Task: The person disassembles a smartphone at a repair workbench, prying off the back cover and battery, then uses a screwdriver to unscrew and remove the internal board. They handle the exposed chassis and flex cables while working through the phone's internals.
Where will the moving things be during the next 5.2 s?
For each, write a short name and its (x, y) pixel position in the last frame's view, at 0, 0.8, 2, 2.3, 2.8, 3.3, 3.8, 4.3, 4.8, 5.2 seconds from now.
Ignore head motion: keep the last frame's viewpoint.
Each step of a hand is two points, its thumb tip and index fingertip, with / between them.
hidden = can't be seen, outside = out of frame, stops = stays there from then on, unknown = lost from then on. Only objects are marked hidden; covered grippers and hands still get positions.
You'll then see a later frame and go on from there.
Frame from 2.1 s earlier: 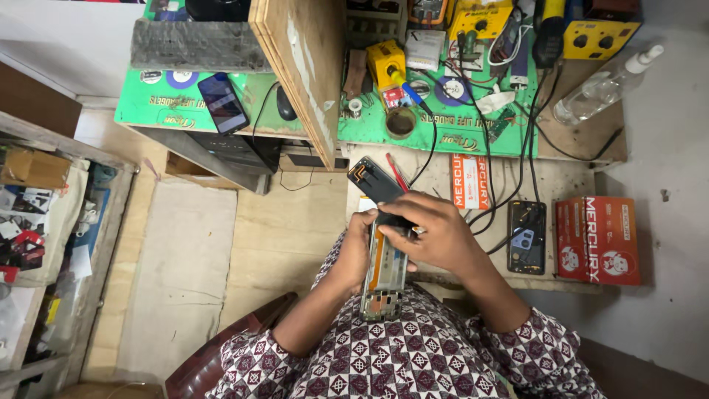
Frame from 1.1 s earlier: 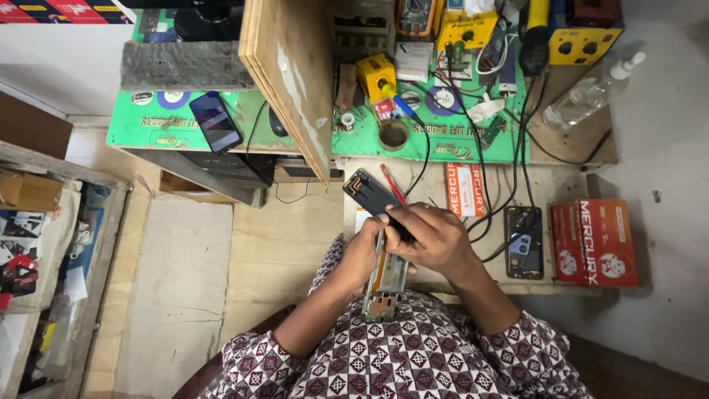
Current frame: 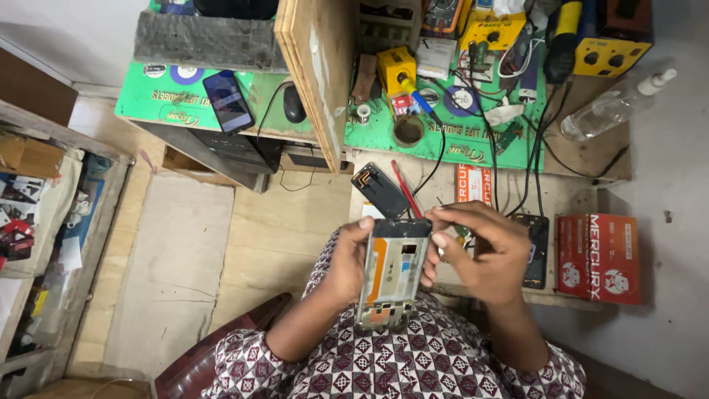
opened smartphone chassis with orange flex cable: (392, 274) (404, 274) (397, 256) (396, 257) (401, 265) stops
small black plastic speaker cover: (401, 228) (407, 228) (402, 204) (400, 204) (411, 217) (415, 219) (405, 215) (405, 237) stops
left hand: (366, 217)/(428, 232) (382, 222)/(399, 238) (375, 202)/(426, 205) (371, 200)/(423, 207) (387, 216)/(414, 227) (392, 213)/(419, 224) (382, 221)/(417, 208) (389, 259)/(424, 208) (371, 240)/(418, 203) (373, 230)/(420, 203)
right hand: (436, 233)/(438, 208) (410, 222)/(411, 205) (435, 191)/(437, 159) (430, 195)/(431, 167) (406, 227)/(411, 200) (408, 218)/(420, 201) (404, 227)/(414, 200) (409, 243)/(431, 215) (413, 239)/(432, 224) (415, 234)/(432, 218)

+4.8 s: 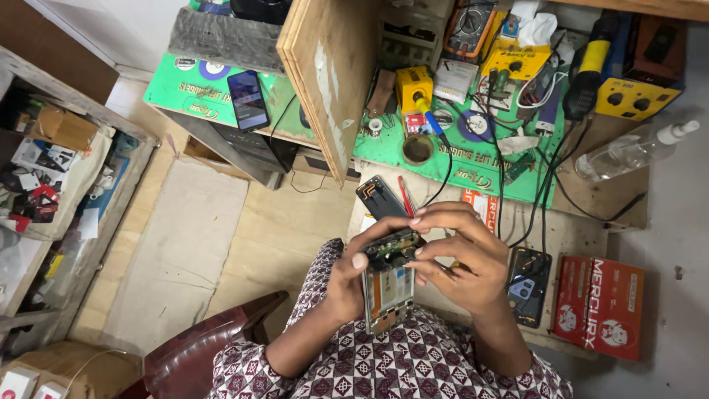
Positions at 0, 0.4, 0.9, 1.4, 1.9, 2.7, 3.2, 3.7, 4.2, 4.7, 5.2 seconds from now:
opened smartphone chassis with orange flex cable: (389, 285) (391, 285) (391, 284) (390, 282) (383, 280) (351, 266) (342, 278) (345, 277) (357, 266) (377, 279) (379, 299)
small black plastic speaker cover: (391, 258) (392, 253) (396, 232) (399, 240) (428, 218) (414, 191) hidden hidden hidden hidden hidden
small green circuit board: (392, 244) (394, 240) (394, 233) (394, 227) (385, 224) (348, 213) (347, 230) (348, 229) (360, 216) (382, 232) (388, 242)
left hand: (358, 258)/(414, 226) (363, 247)/(417, 226) (367, 226)/(421, 221) (370, 221)/(422, 210) (352, 218)/(412, 210) (317, 209)/(369, 197) (314, 222)/(374, 217) (317, 218)/(377, 219) (328, 207)/(389, 206) (352, 211)/(411, 215) (335, 217)/(422, 226)
right hand: (403, 262)/(423, 249) (407, 257)/(424, 243) (424, 234)/(426, 223) (430, 236)/(423, 229) (450, 235)/(459, 226) (428, 198)/(427, 199) (409, 223)/(411, 219) (385, 199)/(386, 197) (428, 223)/(432, 216) (382, 255)/(388, 247) (427, 262)/(436, 252)

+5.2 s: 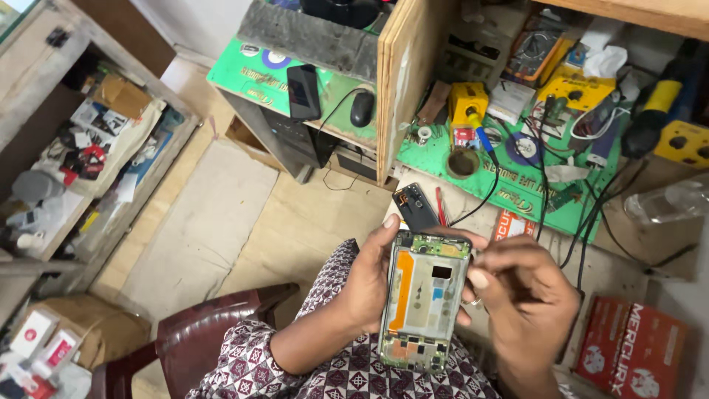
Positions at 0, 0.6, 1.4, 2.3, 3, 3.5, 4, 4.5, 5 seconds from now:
opened smartphone chassis with orange flex cable: (423, 300) (404, 309) (402, 326) (408, 309) (420, 290) (423, 286) (423, 292) (425, 296) (426, 290)
small green circuit board: (440, 246) (421, 267) (415, 274) hidden (445, 250) (439, 253) (451, 251) (445, 245) (490, 238)
left hand: (391, 213)/(475, 237) (384, 242)/(442, 237) (393, 263)/(444, 252) (415, 246)/(452, 250) (409, 225)/(448, 233) (415, 228)/(458, 235) (407, 221)/(461, 238) (427, 281)/(450, 262) (420, 270)/(460, 244)
right hand: (477, 272)/(488, 264) (428, 278)/(436, 255) (407, 294)/(418, 285) (419, 285)/(433, 276) (436, 262)/(452, 233) (441, 267)/(457, 255) (451, 262)/(461, 254) (453, 253)/(459, 237) (488, 244)/(504, 233)

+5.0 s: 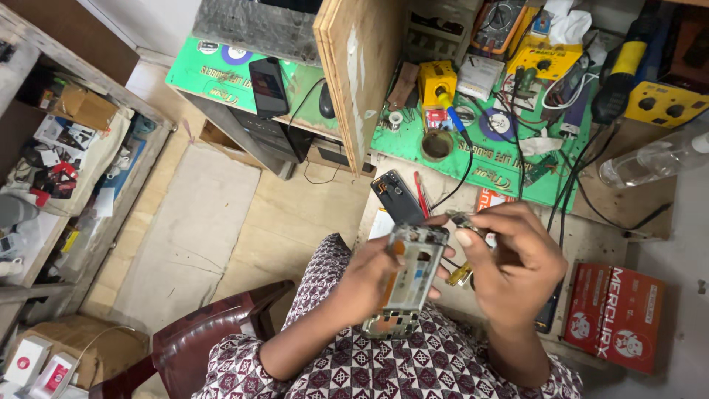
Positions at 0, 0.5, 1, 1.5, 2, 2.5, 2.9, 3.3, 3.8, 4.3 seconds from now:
opened smartphone chassis with orange flex cable: (405, 280) (376, 265) (385, 298) (381, 299) (377, 294) (374, 280) (371, 274) (363, 263) (367, 266) (375, 278)
small green circuit board: (463, 222) (443, 231) (445, 294) (447, 294) (444, 286) (437, 282) (437, 270) (428, 257) stops
left hand: (398, 261)/(437, 229) (382, 240)/(408, 205) (410, 284)/(422, 255) (406, 285)/(416, 252) (399, 283)/(412, 238) (410, 284)/(407, 236) (405, 268)/(403, 226) (394, 252)/(391, 210) (394, 257)/(393, 210) (395, 261)/(398, 213)
right hand: (462, 228)/(476, 216) (459, 245)/(463, 232) (452, 292)/(451, 283) (454, 304)/(449, 277) (443, 293)/(447, 272) (432, 287)/(435, 271) (430, 275)/(435, 244) (450, 262)/(439, 236) (458, 252)/(449, 244) (464, 252)/(451, 246)

